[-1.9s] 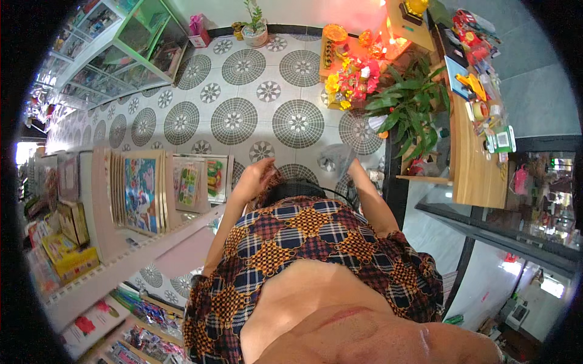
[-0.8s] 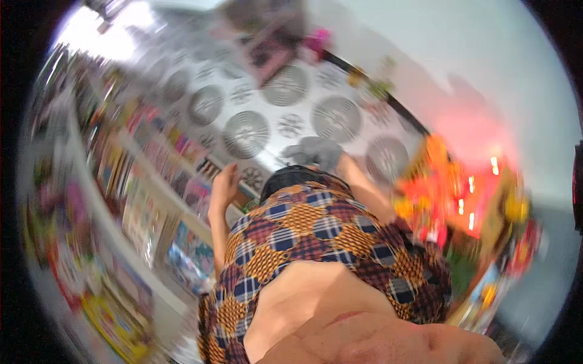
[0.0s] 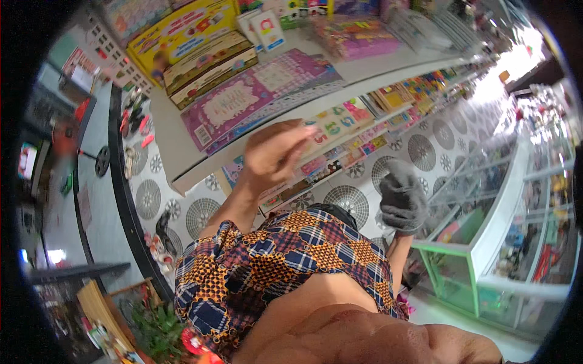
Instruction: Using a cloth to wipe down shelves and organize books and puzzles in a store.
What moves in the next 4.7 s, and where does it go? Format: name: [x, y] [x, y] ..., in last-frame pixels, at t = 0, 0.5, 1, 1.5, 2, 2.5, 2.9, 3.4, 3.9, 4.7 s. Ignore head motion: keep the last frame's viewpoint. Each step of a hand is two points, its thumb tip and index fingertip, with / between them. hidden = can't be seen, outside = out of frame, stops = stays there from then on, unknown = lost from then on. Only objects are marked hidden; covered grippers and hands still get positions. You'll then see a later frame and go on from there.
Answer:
gray cleaning cloth: [402, 196] [334, 59] [295, 80] [286, 98] [255, 40] [243, 63] outside outside outside [205, 14]
left hand: [310, 145]/[314, 135] [227, 126]/[199, 115] [228, 129]/[206, 117] [233, 130]/[210, 119] [213, 102]/[181, 83] [222, 102]/[194, 83] [226, 100]/[200, 80] [230, 102]/[204, 79] [234, 98]/[208, 78] [239, 97]/[213, 77]
right hand: [369, 151]/[370, 131] [293, 82]/[282, 61] [289, 91]/[279, 69] [288, 112]/[270, 91] [240, 46]/[226, 36] [239, 71]/[222, 55] outside outside outside outside

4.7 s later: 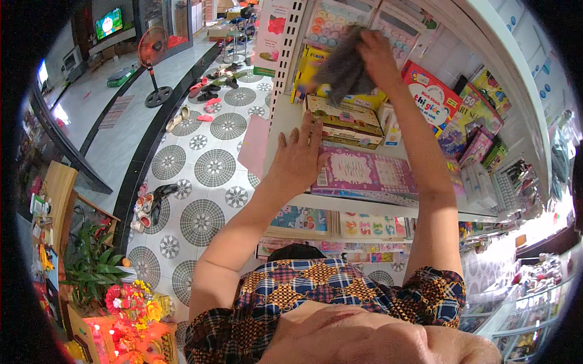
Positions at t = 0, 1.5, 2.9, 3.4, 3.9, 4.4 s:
gray cleaning cloth: [344, 68] [471, 162] [444, 194] [439, 133] [429, 136] [441, 130]
small white alphabet card box: [393, 130] [393, 130] [395, 128] [419, 126] [433, 116] [409, 120]
left hand: [324, 154]/[318, 123] [324, 146]/[321, 115] [386, 114]/[396, 104] [405, 111]/[408, 98] [414, 97]/[414, 87] [396, 105]/[397, 92]
right hand: [365, 54]/[361, 45] [481, 141]/[480, 128] [448, 202]/[450, 189] [443, 129]/[443, 116] [433, 121]/[429, 108] [452, 119]/[447, 106]

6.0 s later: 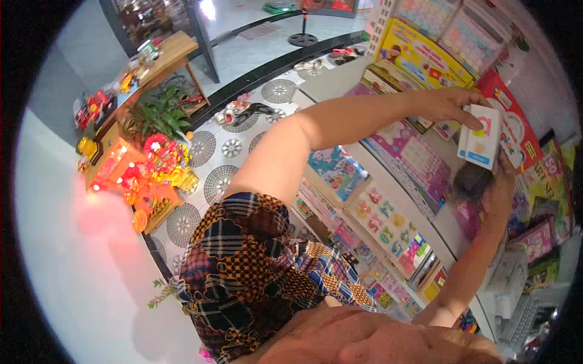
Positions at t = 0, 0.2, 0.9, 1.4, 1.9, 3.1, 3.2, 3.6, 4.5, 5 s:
gray cleaning cloth: [472, 180] [472, 178] [496, 182] [490, 175] [489, 158] [519, 186] [520, 189] [518, 185] stops
small white alphabet card box: [480, 136] [476, 118] [460, 139] [451, 137] [466, 134] [451, 133] [450, 134] [448, 136] [435, 90] [409, 88]
small white alphabet card box: [446, 128] [446, 128] hidden hidden [476, 144] [446, 120] [444, 121] [446, 125] [443, 84] [413, 83]
left hand: [480, 131]/[490, 121] [477, 112]/[484, 103] [456, 144]/[471, 130] [444, 133]/[463, 120] [457, 127]/[475, 112] [447, 130]/[465, 120] [447, 130]/[466, 121] [450, 136]/[470, 127] [425, 73]/[433, 66] [409, 70]/[404, 65]
right hand: [492, 159]/[490, 142] [488, 167]/[482, 151] [508, 173]/[507, 156] [502, 164]/[500, 146] [502, 154]/[503, 139] [538, 181]/[542, 171] [539, 183]/[544, 174] [536, 179]/[543, 172] [532, 174]/[537, 166] [535, 179]/[540, 172]

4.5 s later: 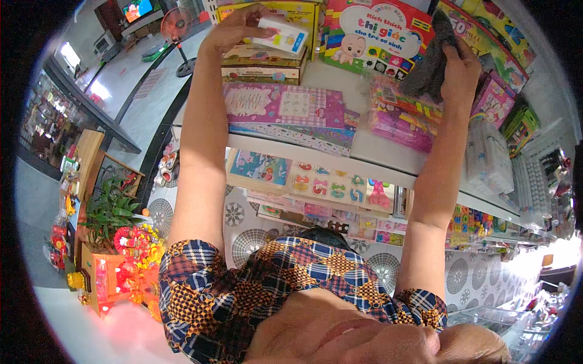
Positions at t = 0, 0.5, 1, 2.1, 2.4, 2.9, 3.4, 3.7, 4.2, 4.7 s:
gray cleaning cloth: [430, 62] [434, 62] [447, 64] [448, 67] [455, 60] [312, 14] [362, 49] [402, 44] [431, 73] [435, 90]
small white alphabet card box: [280, 37] [266, 53] hidden [252, 46] stops
small white alphabet card box: [285, 26] [269, 45] hidden [261, 42] stops
red children's book with baby picture: [377, 39] [377, 39] [372, 33] [380, 54] [359, 14] outside outside outside [327, 12] [392, 42]
left hand: [262, 30]/[267, 18] [257, 36]/[254, 35] [344, 5]/outside [342, 38]/[342, 33] [320, 7]/[323, 1] outside outside outside outside [379, 18]/[376, 12]
right hand: [442, 40]/[444, 30] [450, 44]/[452, 33] [461, 53]/[467, 47] [462, 58]/[470, 47] [470, 58]/[481, 48] [326, 30]/[317, 6] [327, 36]/[315, 13] [404, 22]/outside [439, 43]/[445, 24] [436, 63]/[443, 56]

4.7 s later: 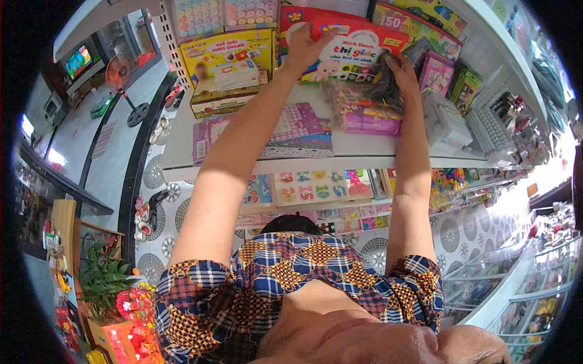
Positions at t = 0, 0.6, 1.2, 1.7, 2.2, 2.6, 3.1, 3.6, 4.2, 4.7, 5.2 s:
gray cleaning cloth: [386, 82] [404, 92] [410, 90] [403, 85] [394, 65] [311, 43] [314, 48] [329, 72] [423, 140] [415, 145] [415, 146]
red children's book with baby picture: [353, 56] [385, 63] [404, 68] [394, 62] stops
red children's book with baby picture: [314, 24] [318, 47] [327, 52] [305, 53] [302, 57] [308, 57] [301, 44] [311, 25] [326, 45] stops
left hand: [333, 33]/[327, 27] [310, 19]/[305, 6] [317, 24]/[308, 12] [287, 20]/[278, 18] [282, 26]/[283, 25] [283, 34]/[282, 33] [276, 22]/[281, 24] [273, 3]/[277, 5] [300, 10]/[293, 7] [303, 20]/[287, 6] [325, 22]/[321, 8]
right hand: [383, 59]/[387, 51] [417, 69]/[416, 71] [429, 73]/[431, 77] [427, 72]/[430, 77] [408, 45]/[410, 46] [324, 18]/[342, 15] [321, 18]/[342, 8] [341, 50]/[343, 47] [440, 124]/[437, 119] [432, 129]/[428, 126] [432, 130]/[429, 127]

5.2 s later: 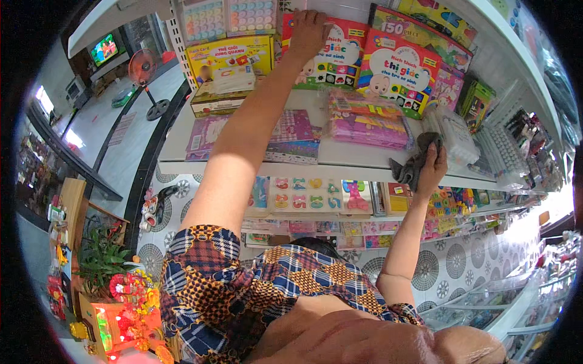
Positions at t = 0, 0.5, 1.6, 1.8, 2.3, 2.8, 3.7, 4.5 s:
red children's book with baby picture: [398, 73] [398, 73] [394, 70] [354, 50] [318, 56] [323, 54] [324, 66] [324, 66]
red children's book with baby picture: [328, 53] [323, 52] [312, 46] [312, 46] hidden hidden hidden hidden
left hand: [328, 28]/[324, 14] [334, 24]/[323, 14] [394, 41]/[386, 23] [348, 20]/[342, 2] [312, 26]/[302, 15] [315, 25]/[312, 12] [233, 66]/[236, 47] [324, 143]/[318, 90]
right hand: [435, 145]/[432, 141] [432, 146]/[429, 147] [430, 146]/[428, 146] [430, 145]/[429, 146] [431, 147]/[430, 145] [431, 146]/[430, 143] [430, 144]/[429, 140] [399, 145]/[410, 135]

